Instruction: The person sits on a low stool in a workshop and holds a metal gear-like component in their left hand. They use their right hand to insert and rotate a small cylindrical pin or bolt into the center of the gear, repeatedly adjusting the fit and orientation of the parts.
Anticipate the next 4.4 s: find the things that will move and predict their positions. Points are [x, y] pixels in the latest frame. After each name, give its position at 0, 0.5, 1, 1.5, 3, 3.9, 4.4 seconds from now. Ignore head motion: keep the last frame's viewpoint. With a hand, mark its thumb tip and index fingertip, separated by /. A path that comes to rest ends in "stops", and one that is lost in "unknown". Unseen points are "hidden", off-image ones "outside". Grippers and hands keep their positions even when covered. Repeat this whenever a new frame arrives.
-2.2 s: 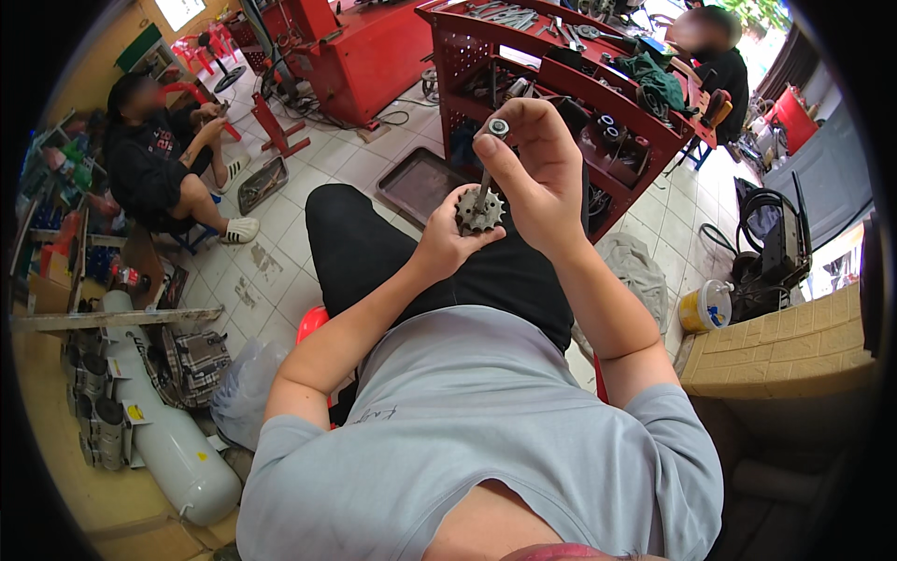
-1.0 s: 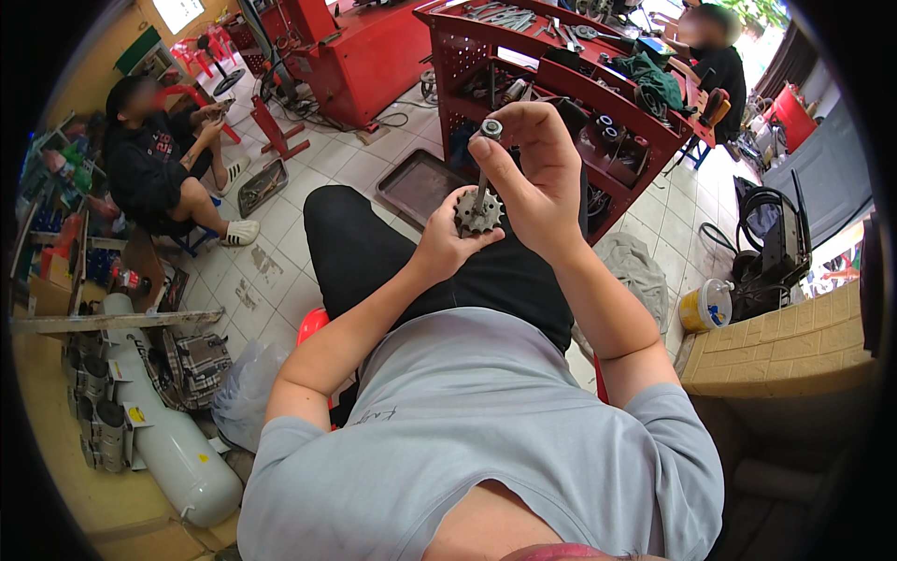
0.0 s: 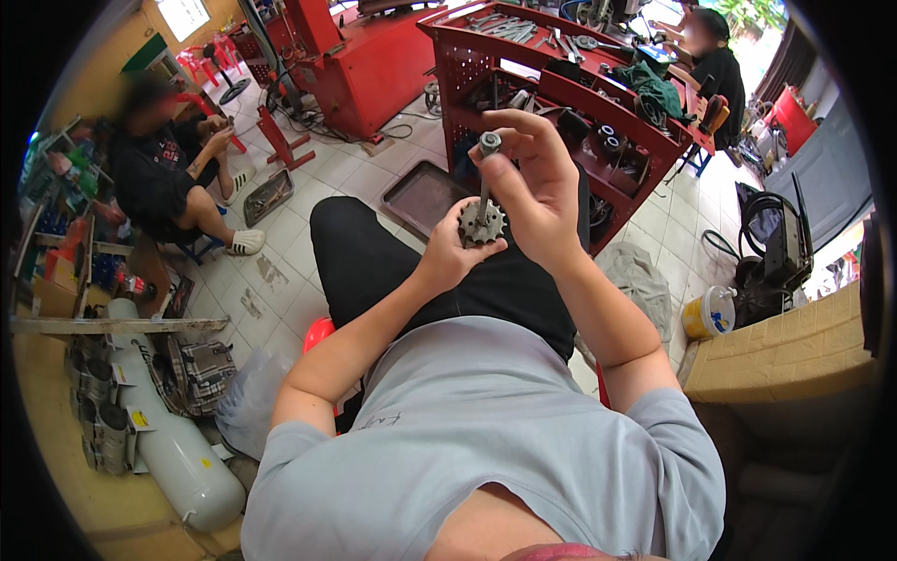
metal sprocket gear assembly: [482, 223] [481, 226] [482, 224] [482, 225] [495, 244] stops
long steel bolt with nut: [485, 185] [487, 200] [487, 197] [492, 198] [512, 186] [513, 192] [531, 186]
left hand: [505, 245]/[487, 206] [505, 245]/[489, 209] [504, 245]/[488, 207] [505, 246]/[488, 208] [521, 267]/[506, 225] stops
right hand: [476, 162]/[489, 127] [472, 166]/[493, 120] [480, 162]/[483, 125] [483, 164]/[480, 136] [525, 145]/[502, 130] [521, 159]/[510, 129] [567, 150]/[521, 131]

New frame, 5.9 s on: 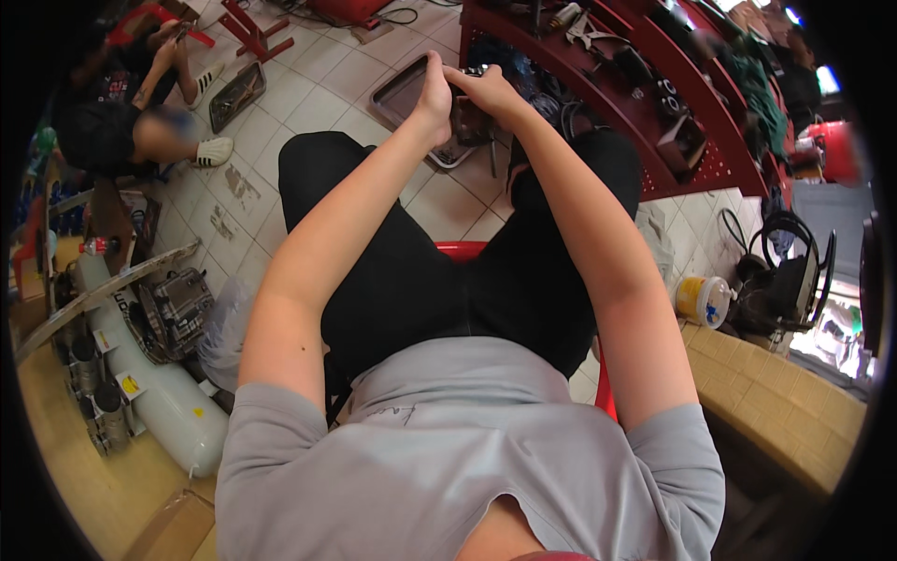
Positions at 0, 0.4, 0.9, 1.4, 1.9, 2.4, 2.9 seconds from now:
metal sprocket gear assembly: [474, 73] [459, 95] [446, 145] [443, 152] [450, 145] [452, 136] [457, 119]
long steel bolt with nut: hidden hidden hidden hidden [437, 132] [438, 121] [442, 99]
left hand: [428, 50]/[478, 78] [454, 97]/[428, 120] [515, 182]/[502, 178] [507, 170]/[493, 156] [491, 180]/[488, 184] [444, 63]/[439, 60] [332, 201]/[318, 206]
right hand: [437, 71]/[487, 80] [440, 100]/[456, 96] [435, 145]/[449, 134] [434, 153]/[448, 138] [444, 150]/[456, 136] [465, 70]/[458, 88] [465, 62]/[470, 78]

